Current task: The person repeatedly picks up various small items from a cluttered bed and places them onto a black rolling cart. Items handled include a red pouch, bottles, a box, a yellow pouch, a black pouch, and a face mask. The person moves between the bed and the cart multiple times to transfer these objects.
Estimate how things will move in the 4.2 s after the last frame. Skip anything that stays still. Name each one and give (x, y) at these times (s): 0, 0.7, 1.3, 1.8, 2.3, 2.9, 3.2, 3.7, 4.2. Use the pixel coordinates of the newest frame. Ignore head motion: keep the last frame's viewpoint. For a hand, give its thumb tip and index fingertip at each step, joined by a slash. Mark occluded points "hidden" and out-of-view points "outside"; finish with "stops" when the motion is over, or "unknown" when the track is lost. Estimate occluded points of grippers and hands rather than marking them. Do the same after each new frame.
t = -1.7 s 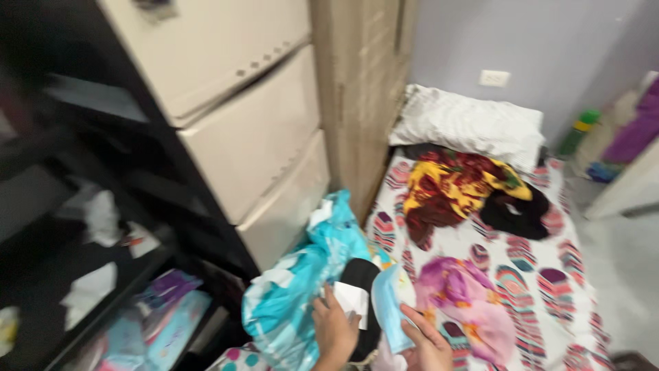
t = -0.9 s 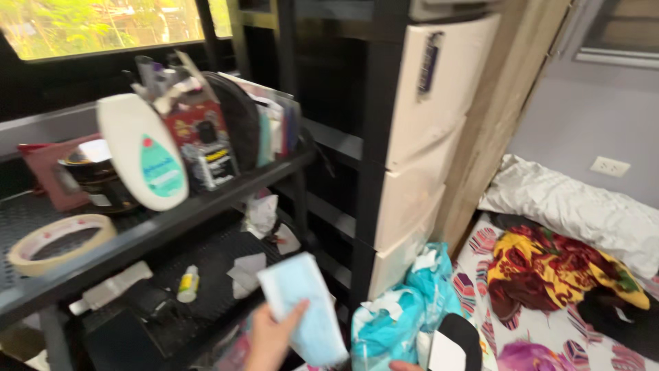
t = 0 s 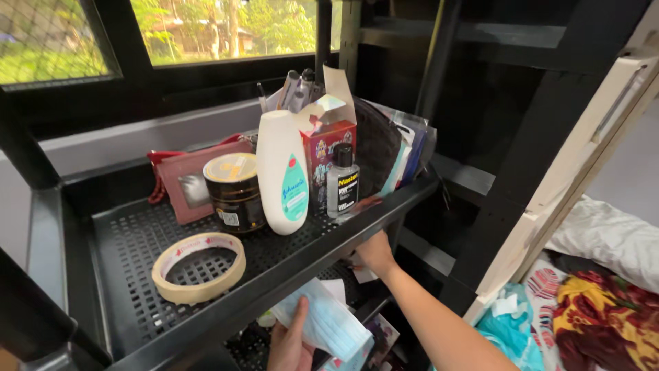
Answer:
blue face mask: (323, 322) (323, 314) (291, 322) (295, 328) (299, 330) (312, 304) (309, 311) (291, 335) (284, 336)
brown hair tie: hidden hidden (329, 294) (329, 294) (333, 290) (388, 235) (333, 214) (322, 208) (322, 208)
crumpled plastic wrapper: (343, 253) (350, 273) (306, 291) (301, 302) (305, 308) (346, 296) (341, 303) (307, 306) (301, 314)
white paper wrapper: (334, 291) (334, 291) (334, 291) (334, 291) (334, 291) (334, 291) (334, 291) (334, 291) (327, 302)
left hand: (302, 302)/(302, 292) (301, 307)/(306, 287) (286, 303)/(281, 292) (283, 300)/(302, 310) (283, 301)/(304, 310) (313, 311)/(317, 297) (306, 310)/(314, 301) (276, 318)/(294, 331) (272, 319)/(295, 326)
right hand: (353, 239)/(350, 234) (358, 287)/(353, 281) (348, 282)/(346, 270) (348, 280)/(346, 275) (341, 288)/(347, 282) (424, 248)/(419, 234) (355, 213)/(355, 205) (403, 222)/(397, 220) (327, 301)/(348, 266)

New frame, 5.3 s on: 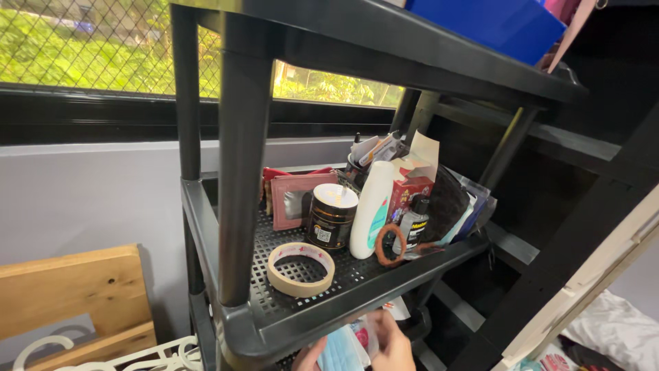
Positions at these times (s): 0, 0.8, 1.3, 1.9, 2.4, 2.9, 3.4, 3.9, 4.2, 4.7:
blue face mask: (341, 351) (314, 363) (334, 361) (332, 358) (329, 359) (322, 359) (324, 362) (323, 358) (327, 356) outside
crumpled plastic wrapper: (364, 336) (330, 349) (355, 333) (356, 331) (346, 332) (339, 333) (340, 343) (341, 332) (345, 330) outside
white paper wrapper: hidden (350, 337) (373, 320) hidden hidden hidden hidden hidden hidden hidden
left hand: (318, 331)/(329, 324) (311, 331)/(324, 326) (317, 333)/(325, 328) (322, 334)/(325, 328) (316, 335)/(320, 326) (305, 331)/(306, 322) (301, 332)/(303, 324) (309, 332)/(317, 329) (315, 332)/(320, 327) outside/(363, 366)
right hand: (359, 336)/(364, 318) (367, 328)/(379, 317) (389, 310)/(387, 309) (360, 316)/(357, 309) (402, 314)/(403, 305) (386, 294)/(388, 285) (360, 298)/(368, 289) (363, 338)/(374, 323) (363, 325)/(371, 316) outside

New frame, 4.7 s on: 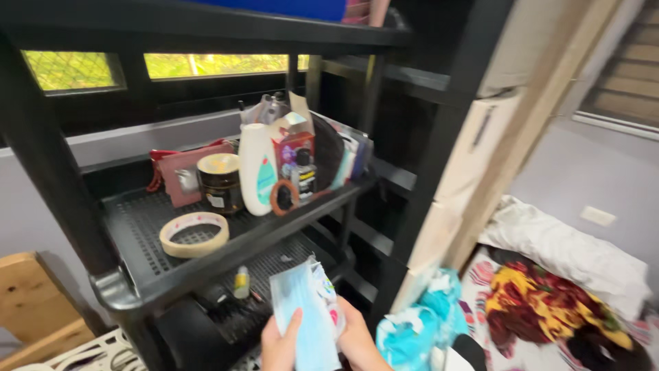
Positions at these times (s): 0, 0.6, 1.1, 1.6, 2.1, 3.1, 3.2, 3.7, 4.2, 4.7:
blue face mask: (305, 317) outside outside outside outside outside outside outside outside outside
left hand: (298, 312)/(297, 306) outside outside outside outside outside outside outside outside outside
right hand: (318, 319)/(317, 301) outside outside outside outside outside outside outside outside outside

